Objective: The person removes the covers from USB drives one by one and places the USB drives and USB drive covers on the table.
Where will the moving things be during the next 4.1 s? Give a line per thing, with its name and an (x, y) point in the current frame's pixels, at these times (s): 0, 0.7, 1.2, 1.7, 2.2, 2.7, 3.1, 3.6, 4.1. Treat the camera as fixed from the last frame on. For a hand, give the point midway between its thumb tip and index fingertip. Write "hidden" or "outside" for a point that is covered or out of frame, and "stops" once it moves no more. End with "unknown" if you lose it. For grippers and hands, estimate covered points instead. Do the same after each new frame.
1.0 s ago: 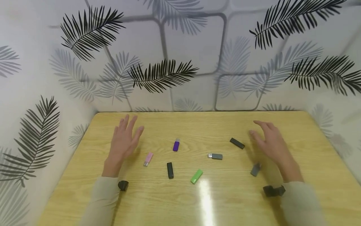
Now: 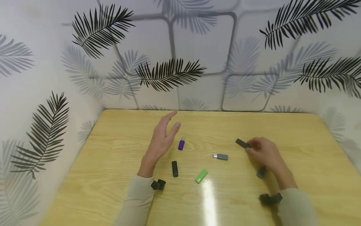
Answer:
black USB drive: (244, 145) (240, 143) (232, 141) (223, 144) (217, 146) stops
black USB cap: (238, 141) (235, 140) (226, 138) (216, 141) (209, 143) (208, 146) stops
left hand: (179, 117) (193, 125) (200, 131) (206, 137) (209, 140) (209, 143) stops
right hand: (242, 143) (240, 143) (233, 141) (223, 144) (218, 145) (216, 147) stops

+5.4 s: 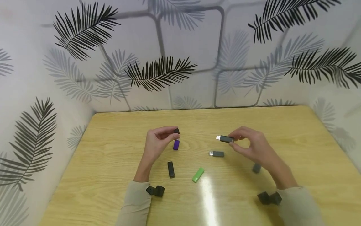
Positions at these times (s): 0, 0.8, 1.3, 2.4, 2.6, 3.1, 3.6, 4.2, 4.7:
black USB drive: (225, 139) (218, 136) (214, 134) (210, 128) (209, 127) (207, 122) stops
black USB cap: (177, 131) (180, 133) (180, 131) (185, 127) (185, 126) (186, 122) stops
left hand: (179, 130) (181, 131) (182, 129) (186, 126) (187, 125) (187, 121) stops
right hand: (226, 140) (219, 136) (216, 134) (211, 128) (211, 126) (209, 121) stops

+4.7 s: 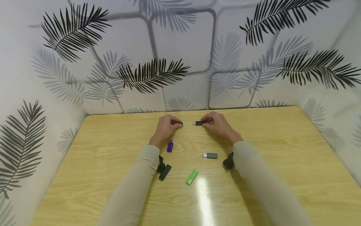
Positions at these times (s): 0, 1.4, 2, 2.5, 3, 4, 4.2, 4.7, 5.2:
gray USB drive: (249, 169) (249, 169) (249, 169) (249, 169) (253, 165) (245, 164) (241, 162) (236, 162) (234, 162)
clear USB cap: hidden hidden hidden hidden hidden (241, 160) (235, 158) (230, 158) (226, 158)
left hand: (183, 122) (183, 123) (186, 128) (194, 134) (201, 139) (209, 144) (211, 146) (219, 151) (223, 155)
right hand: (202, 123) (212, 123) (225, 131) (236, 144) (241, 156) (241, 161) (237, 160) (232, 160) (231, 159)

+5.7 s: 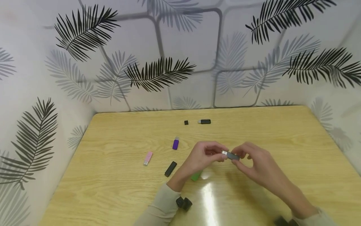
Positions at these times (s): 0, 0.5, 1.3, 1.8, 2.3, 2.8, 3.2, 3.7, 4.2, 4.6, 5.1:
gray USB drive: (232, 156) (222, 149) (208, 135) (203, 132) (200, 132) (201, 133) stops
clear USB cap: (225, 153) (215, 146) (201, 134) (195, 132) (192, 132) (193, 133) stops
left hand: (225, 151) (215, 145) (202, 134) (197, 132) stops
right hand: (230, 155) (221, 148) (209, 135) (204, 133) (202, 132) (203, 134) (203, 134) (203, 134) (204, 134) (204, 134) (206, 132)

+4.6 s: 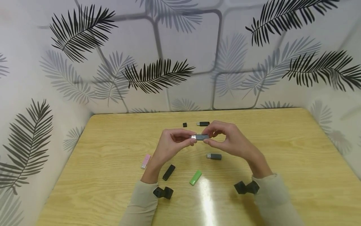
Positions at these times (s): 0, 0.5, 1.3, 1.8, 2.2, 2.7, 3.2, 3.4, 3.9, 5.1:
gray USB drive: (201, 137) (202, 135) (214, 127) (209, 133) (207, 134) (207, 134) (205, 134) stops
clear USB cap: (193, 137) (195, 135) (182, 131) (181, 136) stops
left hand: (195, 136) (195, 134) (184, 129) (183, 134) (186, 133) (185, 134) (186, 132) (186, 132) (186, 132) (181, 133)
right hand: (203, 137) (205, 135) (215, 127) (210, 133) (208, 133) (207, 133) (206, 133) (206, 133) (205, 133) (209, 138)

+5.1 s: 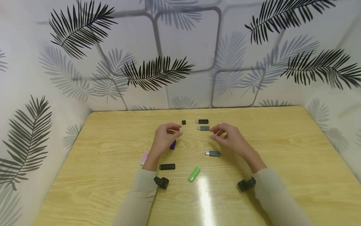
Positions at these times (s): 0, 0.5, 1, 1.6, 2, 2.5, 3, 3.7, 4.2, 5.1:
gray USB drive: (213, 153) (213, 153) (213, 153) (212, 151) (211, 150) (209, 148) (208, 146) (208, 144) (214, 139) (213, 140)
clear USB cap: (207, 153) (207, 153) (207, 153) (206, 151) (204, 149) (202, 148) (201, 145) (200, 143) (188, 137) (183, 135)
left hand: (182, 128) (182, 132) (188, 137) (199, 144) (203, 146) (204, 146) (202, 144) (201, 142) (191, 136) (185, 133)
right hand: (210, 133) (211, 142) (212, 151) (213, 149) (211, 148) (209, 147) (208, 145) (207, 143) (213, 139) (213, 140)

